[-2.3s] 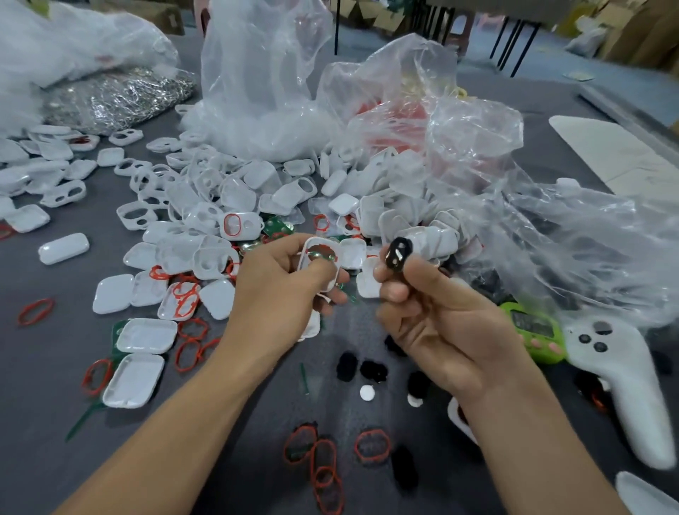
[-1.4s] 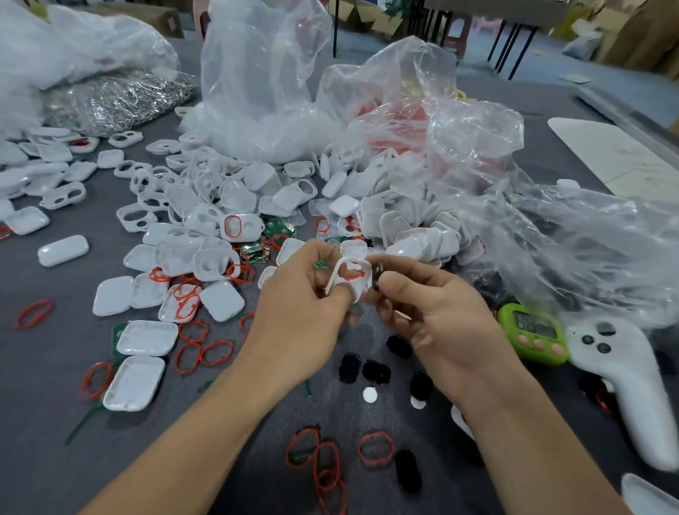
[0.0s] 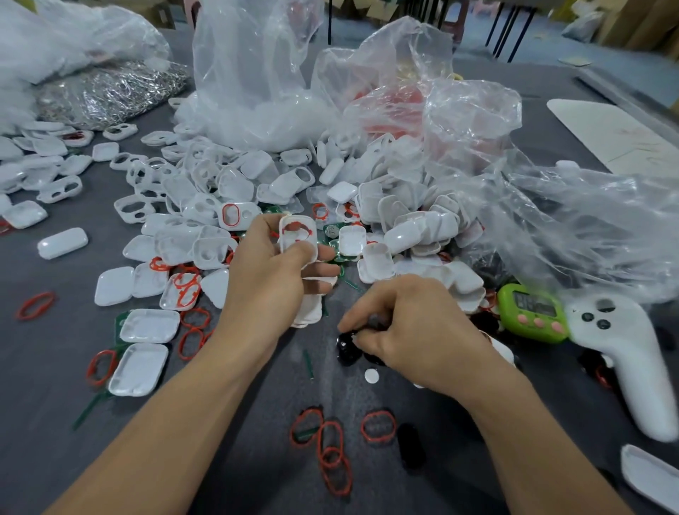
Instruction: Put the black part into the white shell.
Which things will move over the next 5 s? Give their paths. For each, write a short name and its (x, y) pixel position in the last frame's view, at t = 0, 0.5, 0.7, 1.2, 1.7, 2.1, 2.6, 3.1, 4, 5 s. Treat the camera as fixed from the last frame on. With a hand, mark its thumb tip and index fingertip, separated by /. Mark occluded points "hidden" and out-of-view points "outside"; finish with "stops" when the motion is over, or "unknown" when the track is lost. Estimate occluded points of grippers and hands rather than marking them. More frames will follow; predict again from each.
white shell with cutouts and loop: (298, 236) (318, 253) (318, 251) (341, 266) (330, 255) (373, 272) (368, 280) (365, 281) (362, 289) (328, 271)
black oval part: (350, 341) (378, 270) (380, 275) (396, 272) (388, 267) (375, 267) (366, 271) (361, 274) (359, 273) hidden
left hand: (305, 248)/(305, 229) (320, 247)/(332, 247) (323, 258)/(334, 218) (346, 260)/(363, 252) (345, 257)/(350, 245) (373, 284)/(392, 252) (372, 296)/(378, 264) (369, 296)/(377, 268) (351, 281)/(374, 274) (334, 256)/(346, 259)
right hand: (357, 331)/(339, 329) (381, 266)/(366, 250) (382, 271)/(355, 261) (389, 258)/(390, 252) (395, 258)/(394, 257) (386, 255)/(383, 254) (378, 258)/(374, 255) (368, 260)/(368, 259) (364, 269)/(374, 282) (456, 241)/(461, 238)

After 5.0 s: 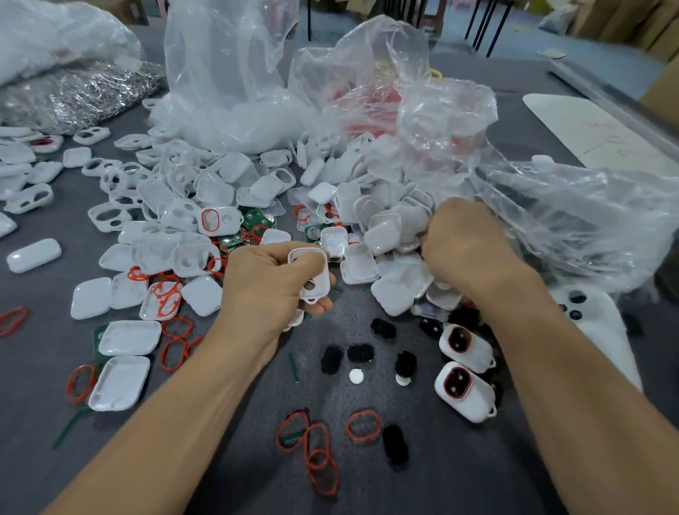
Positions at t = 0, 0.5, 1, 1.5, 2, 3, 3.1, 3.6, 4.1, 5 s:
white shell with cutouts and loop: (310, 274) (317, 273) (310, 267) (311, 263) (324, 253) (339, 268) (339, 268) (341, 270) (339, 266) (304, 245)
black oval part: hidden hidden hidden hidden (315, 253) (332, 269) (332, 269) (335, 271) (332, 266) (294, 245)
small white round button: (356, 376) (356, 376) (344, 333) (332, 288) hidden hidden hidden hidden hidden hidden
left hand: (316, 259)/(327, 262) (325, 261)/(341, 263) (316, 254)/(328, 259) (308, 249)/(324, 253) (328, 295)/(343, 238) (353, 301)/(360, 250) (357, 300)/(364, 250) (365, 299)/(367, 252) (362, 300)/(361, 247) (310, 270)/(317, 237)
right hand: (436, 239)/(440, 236) (407, 258)/(410, 252) (342, 378)/(341, 373) (337, 283)/(327, 284) (350, 255)/(346, 248) (350, 255)/(351, 265) (351, 254)/(352, 266) (357, 255)/(354, 267) (347, 249)/(374, 273) (373, 285)/(366, 255)

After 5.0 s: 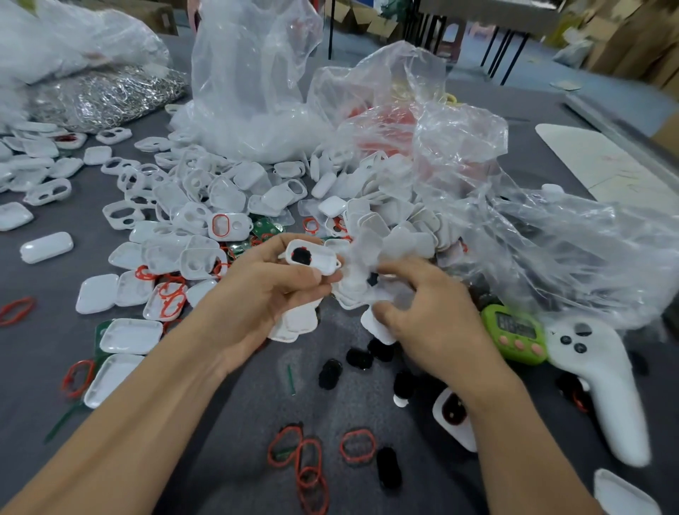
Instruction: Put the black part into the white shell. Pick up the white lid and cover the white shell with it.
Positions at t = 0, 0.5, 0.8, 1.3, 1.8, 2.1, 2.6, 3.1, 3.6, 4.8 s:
white shell with cutouts and loop: (312, 257) (296, 245) (293, 245) (290, 242) (299, 241) (308, 250) (317, 254) (312, 250) (331, 269) (335, 275)
black oval part: (301, 256) (287, 241) (283, 244) (281, 240) (291, 239) (299, 247) (309, 251) (302, 247) (323, 266) (327, 269)
translucent white inner lid: hidden hidden hidden hidden hidden (409, 281) (391, 272) (369, 261) (345, 249) (336, 275)
left hand: (316, 282)/(325, 249) (298, 261)/(315, 234) (295, 264)/(300, 232) (294, 256)/(296, 231) (305, 260)/(310, 230) (309, 272)/(317, 237) (318, 278)/(327, 241) (313, 273)/(321, 238) (336, 291)/(345, 250) (331, 301)/(350, 251)
right hand: (377, 302)/(372, 271) (434, 264)/(415, 249) (393, 281)/(368, 272) (341, 222)/(308, 197) (395, 268)/(405, 271) (410, 282)/(408, 274) (425, 240)/(424, 234) (352, 258)/(352, 258) (363, 259)/(363, 248) (346, 278)/(346, 259)

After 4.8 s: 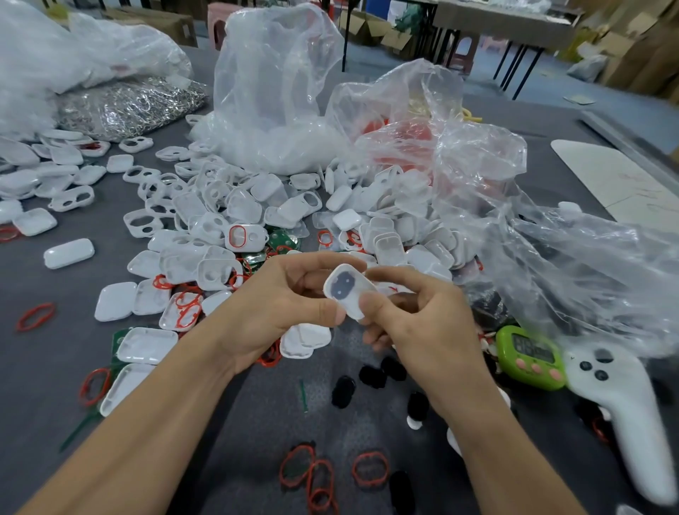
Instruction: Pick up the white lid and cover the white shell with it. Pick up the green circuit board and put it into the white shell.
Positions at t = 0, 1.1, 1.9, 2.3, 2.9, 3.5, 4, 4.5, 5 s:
white shell with cutouts and loop: (350, 291) (366, 283) (279, 218) (279, 221) (316, 248) (327, 258) (308, 244) (314, 254) (321, 259)
black oval part: (343, 285) (363, 273) (274, 211) (275, 213) (313, 239) (325, 248) (304, 235) (312, 244) (318, 249)
translucent white inner lid: (351, 291) (366, 281) (279, 218) (279, 221) (316, 248) (327, 258) (308, 244) (314, 254) (321, 259)
green circuit board: hidden hidden (319, 272) (317, 276) (378, 271) (393, 274) (386, 280) (380, 285) (374, 290)
left hand: (346, 317)/(366, 268) (362, 288)/(385, 260) (270, 218)/(289, 199) (272, 218)/(290, 199) (306, 240)/(330, 227) (317, 250)/(343, 239) (297, 238)/(324, 224) (307, 246)/(332, 234) (311, 252)/(338, 238)
right hand: (361, 295)/(361, 275) (357, 292)/(360, 297) (341, 240)/(324, 232) (320, 263)/(311, 256) (375, 276)/(380, 267) (396, 281)/(391, 265) (379, 370)/(344, 350) (389, 370)/(356, 350) (389, 288)/(367, 274)

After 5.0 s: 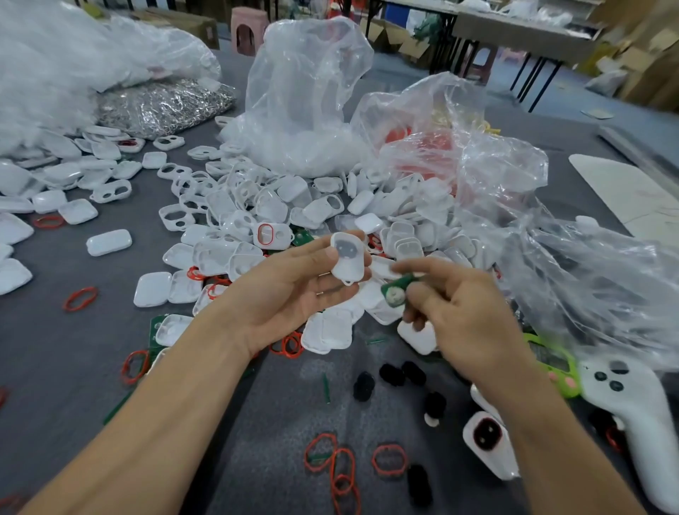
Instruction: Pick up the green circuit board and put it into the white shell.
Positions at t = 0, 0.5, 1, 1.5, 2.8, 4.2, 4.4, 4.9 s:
white shell with cutouts and loop: (348, 258) (365, 283) (372, 292) (371, 292) (372, 288) (373, 298) (371, 295) (365, 297)
black oval part: (346, 248) (366, 269) hidden hidden hidden hidden hidden hidden
translucent white inner lid: (348, 258) (362, 284) hidden hidden hidden hidden hidden hidden
green circuit board: (397, 291) (381, 279) (374, 289) (373, 289) (372, 286) (373, 293) (371, 290) (365, 294)
left hand: (340, 252)/(364, 240) (358, 270)/(388, 266) (365, 273)/(394, 278) (365, 276)/(392, 278) (367, 281)/(395, 269) (370, 307)/(397, 282) (369, 301)/(394, 280) (363, 297)/(388, 282)
right hand: (411, 289)/(391, 274) (387, 267)/(390, 264) (384, 272)/(384, 266) (380, 268)/(381, 263) (380, 279)/(381, 258) (378, 285)/(378, 263) (377, 283)/(376, 263) (369, 283)/(372, 266)

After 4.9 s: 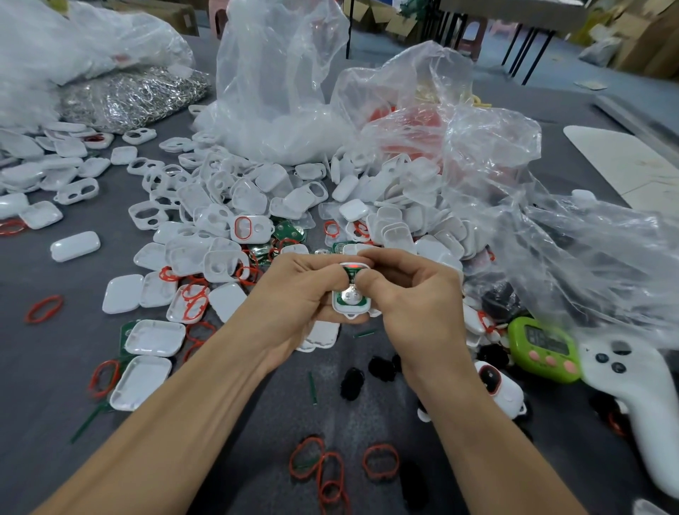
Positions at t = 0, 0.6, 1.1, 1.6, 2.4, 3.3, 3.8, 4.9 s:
white shell with cutouts and loop: (351, 290) (353, 280) (350, 273) (334, 266) stops
green circuit board: (351, 287) (353, 276) (350, 269) (334, 264) stops
white back cover: hidden hidden hidden (440, 278) (398, 262) (383, 267) (384, 263) (367, 259)
left hand: (349, 290)/(375, 273) (349, 283)/(379, 263) (355, 278)/(377, 258) (335, 268)/(349, 249) (339, 271)/(355, 251) (341, 271)/(356, 251) (336, 269)/(349, 250) (336, 275)/(353, 254)
right hand: (355, 275)/(356, 257) (355, 284)/(350, 253) (350, 272)/(350, 249) (449, 277)/(433, 254) (388, 254)/(381, 248) (398, 269)/(399, 256) (388, 254)/(385, 240) (378, 259)/(374, 251)

